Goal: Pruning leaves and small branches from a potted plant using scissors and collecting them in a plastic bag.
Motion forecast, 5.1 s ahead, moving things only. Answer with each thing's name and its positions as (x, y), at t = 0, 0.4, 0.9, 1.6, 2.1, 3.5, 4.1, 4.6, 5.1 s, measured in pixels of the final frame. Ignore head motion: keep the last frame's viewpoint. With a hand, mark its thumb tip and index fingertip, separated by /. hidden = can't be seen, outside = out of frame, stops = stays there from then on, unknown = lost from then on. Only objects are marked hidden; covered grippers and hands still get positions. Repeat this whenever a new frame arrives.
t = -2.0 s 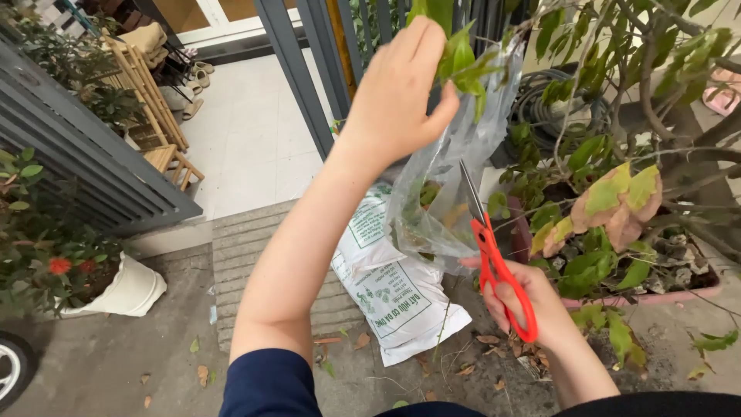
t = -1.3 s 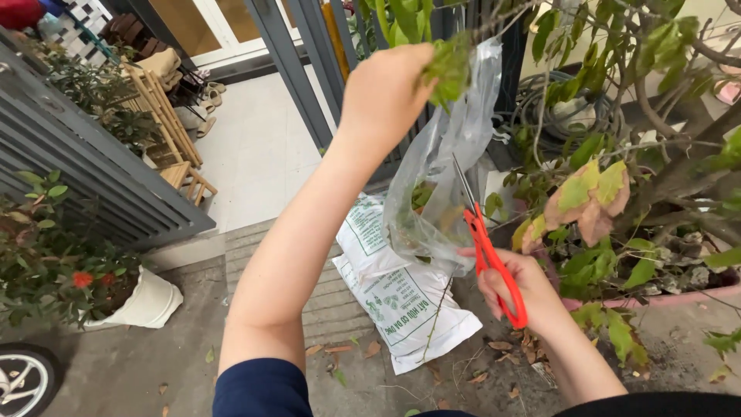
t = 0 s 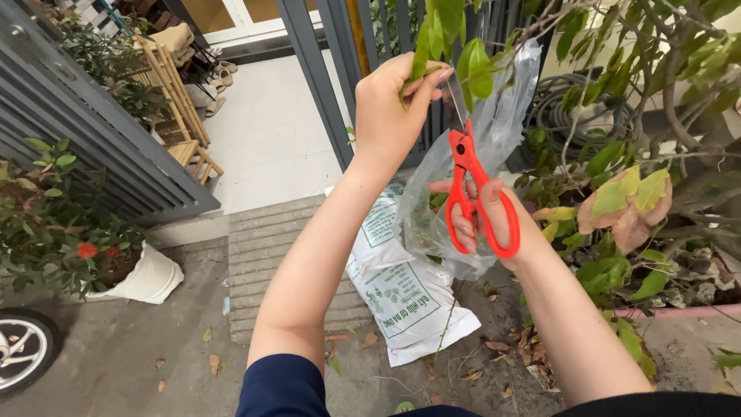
red-handled scissors: (467, 162) (464, 159) (523, 277) (577, 379) outside (662, 251) (658, 242) (655, 237) (652, 237)
green leaf sprig: (419, 60) (420, 62) (475, 203) hidden hidden hidden hidden hidden hidden
bunch of yellow-green withered leaves: (611, 197) (611, 197) (611, 197) (611, 197) (611, 197) (572, 176) (566, 180) (560, 179) (552, 180)
left hand: (438, 73)/(413, 104) (435, 74)/(405, 107) (480, 209)/(461, 221) (478, 213)/(484, 210) (581, 238)/(573, 209) (603, 180)/(600, 176) (600, 177)/(597, 180) (598, 178)/(598, 180) (590, 177)/(588, 182)
right hand: (491, 182)/(426, 187) (478, 177)/(432, 196) (524, 302)/(526, 343) (571, 386)/(529, 367) outside/(541, 403) (680, 281)/(638, 299) (676, 278)/(637, 267) (679, 269)/(631, 254) (685, 278)/(642, 271)

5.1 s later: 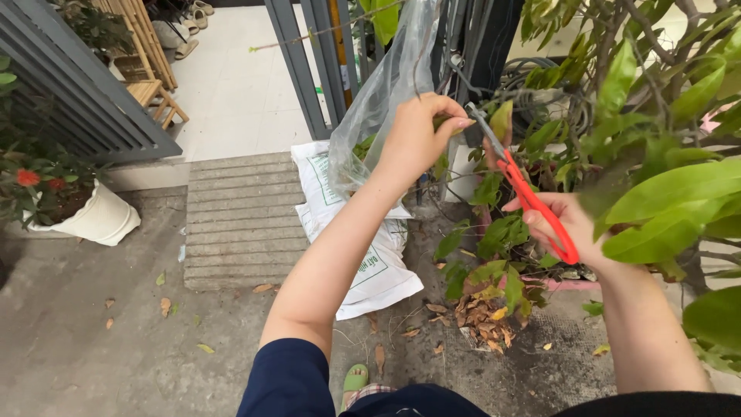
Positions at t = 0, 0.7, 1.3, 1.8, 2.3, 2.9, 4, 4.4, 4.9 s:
red-handled scissors: (516, 181) (512, 208) (489, 199) (478, 198) (496, 219) (491, 237) (478, 229) (484, 235) (453, 299)
clear plastic bag: (384, 104) (384, 104) (384, 104) (384, 104) (384, 104) (384, 104) (384, 104) (384, 104) (398, 123)
bunch of yellow-green withered leaves: (441, 122) (431, 157) (423, 170) (421, 180) (390, 152) (405, 173) (382, 177) (372, 142) (364, 112)
left hand: (468, 119)/(467, 124) (446, 157)/(439, 151) (426, 163)/(435, 153) (414, 164)/(427, 157) (386, 158)/(386, 161) (424, 169)/(438, 177) (393, 180)/(389, 189) (371, 140)/(380, 157) (367, 109)/(370, 111)
right hand: (531, 215)/(508, 212) (520, 239)/(496, 225) (498, 227)/(475, 218) (487, 230)/(464, 217) (501, 253)/(480, 237) (482, 273)/(482, 244) (482, 266)/(474, 261) (494, 281)/(479, 252) (453, 331)/(443, 302)

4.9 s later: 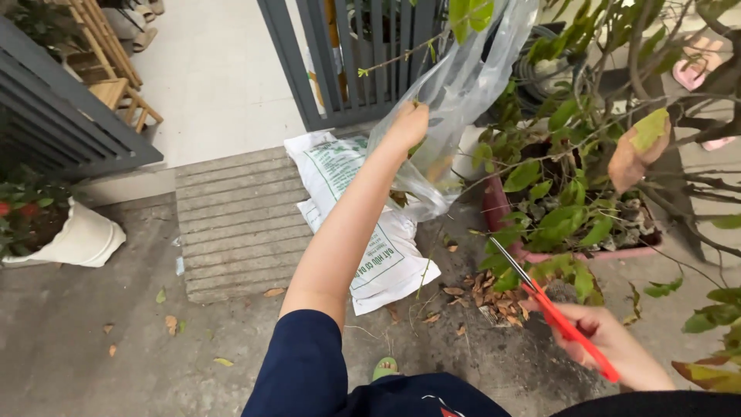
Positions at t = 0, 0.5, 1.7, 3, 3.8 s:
red-handled scissors: (544, 303) (550, 341) outside outside (711, 314)
clear plastic bag: (452, 116) (437, 111) (493, 189) stops
bunch of green and brown leaves: hidden hidden (736, 302) (687, 285) (621, 263)
left hand: (419, 103)/(415, 103) (431, 130)/(427, 113) (720, 387)/(726, 361) outside/(728, 263) (659, 260)/(657, 250)
right hand: (553, 339)/(530, 307) (559, 388)/(524, 341) outside outside (718, 346)/(727, 356)

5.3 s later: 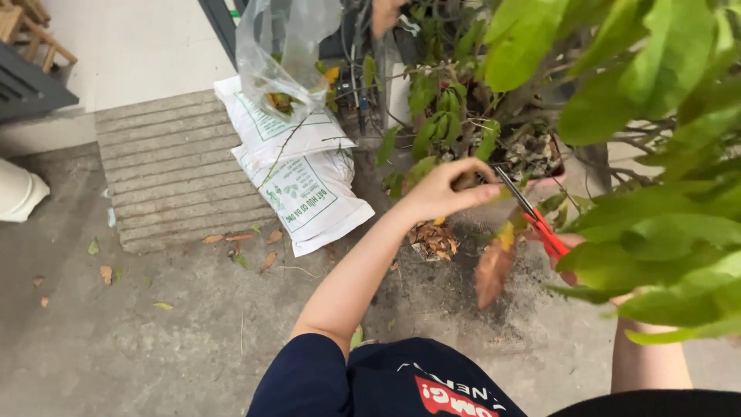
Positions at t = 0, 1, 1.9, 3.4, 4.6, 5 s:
red-handled scissors: (542, 226) (515, 256) (512, 233) (487, 329) (463, 244) (462, 235)
bunch of green and brown leaves: (467, 182) (464, 189) (459, 186) (469, 235) (415, 180) (416, 185)
dry brown leaf with yellow base: (494, 266) (494, 266) (494, 266) (494, 266) (429, 204) (423, 209)
left hand: (496, 190)/(494, 184) (487, 188)/(485, 189) (481, 185)/(489, 186) (498, 253)/(489, 239) (424, 171)/(433, 165) (427, 175)/(434, 173)
right hand: (601, 275)/(564, 233) (528, 288)/(500, 267) (511, 280)/(506, 269) (487, 374)/(460, 380) (464, 284)/(446, 283) (460, 274)/(451, 273)

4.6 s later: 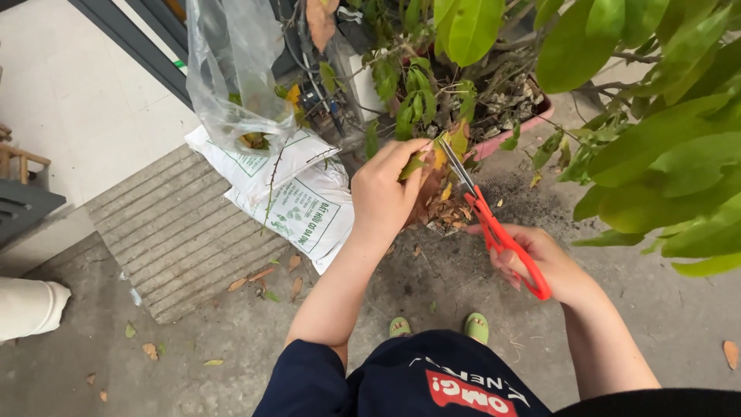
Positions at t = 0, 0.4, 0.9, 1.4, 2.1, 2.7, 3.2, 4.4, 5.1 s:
red-handled scissors: (484, 212) (480, 203) (463, 214) (327, 113) (334, 79) (470, 282) (569, 298) (494, 237) (484, 215)
clear plastic bag: (237, 75) (237, 75) (237, 75) (250, 51) (234, 69) (234, 60) stops
bunch of green and brown leaves: (415, 164) (417, 169) (224, 93) (241, 86) hidden hidden hidden hidden hidden
small yellow-green leaf: hidden hidden hidden hidden hidden (547, 130) hidden (450, 146) (443, 168)
dry brown leaf with yellow base: (438, 185) (432, 191) (521, 221) (521, 221) (521, 221) (521, 221) (521, 221) (459, 167) (445, 182)
left hand: (421, 154)/(428, 145) (426, 157)/(432, 152) (207, 65)/(218, 88) (233, 82)/(231, 77) (233, 70)/(186, 79) (425, 181)/(427, 182) (530, 140)/(549, 141) (479, 155)/(485, 144) (465, 155)/(468, 146)
right hand: (500, 252)/(479, 255) (492, 243)/(480, 243) (473, 252)/(453, 236) (295, 132)/(325, 107) (286, 116)/(314, 104) (450, 300)/(454, 279) (555, 320)/(525, 308) (474, 261)/(466, 264) (471, 236)/(465, 245)

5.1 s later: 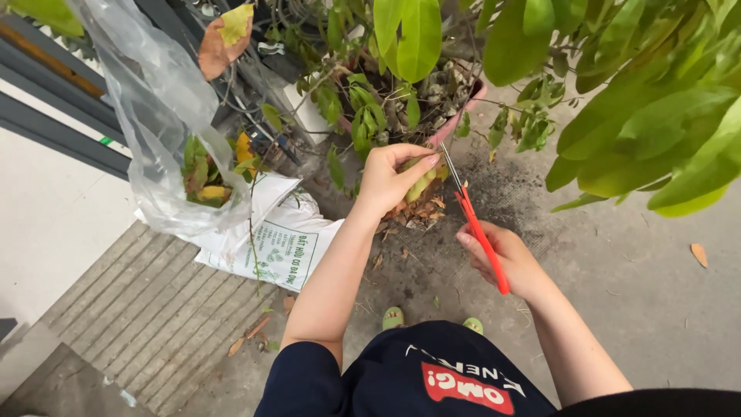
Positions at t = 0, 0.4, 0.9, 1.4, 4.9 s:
red-handled scissors: (469, 211) (476, 212) (542, 299) (500, 262) hidden
small yellow-green leaf: (421, 182) (429, 185) (432, 186) (474, 158) (406, 197)
dry brown leaf with yellow base: (428, 195) (441, 198) (530, 214) (530, 214) (446, 227)
left hand: (436, 161)/(435, 152) (444, 162)/(442, 155) (475, 190)/(457, 178) (500, 162)/(464, 175) (417, 175)/(423, 166)
right hand: (464, 235)/(461, 245) (470, 239)/(469, 248) (615, 373)/(528, 283) (509, 297)/(468, 284) unknown

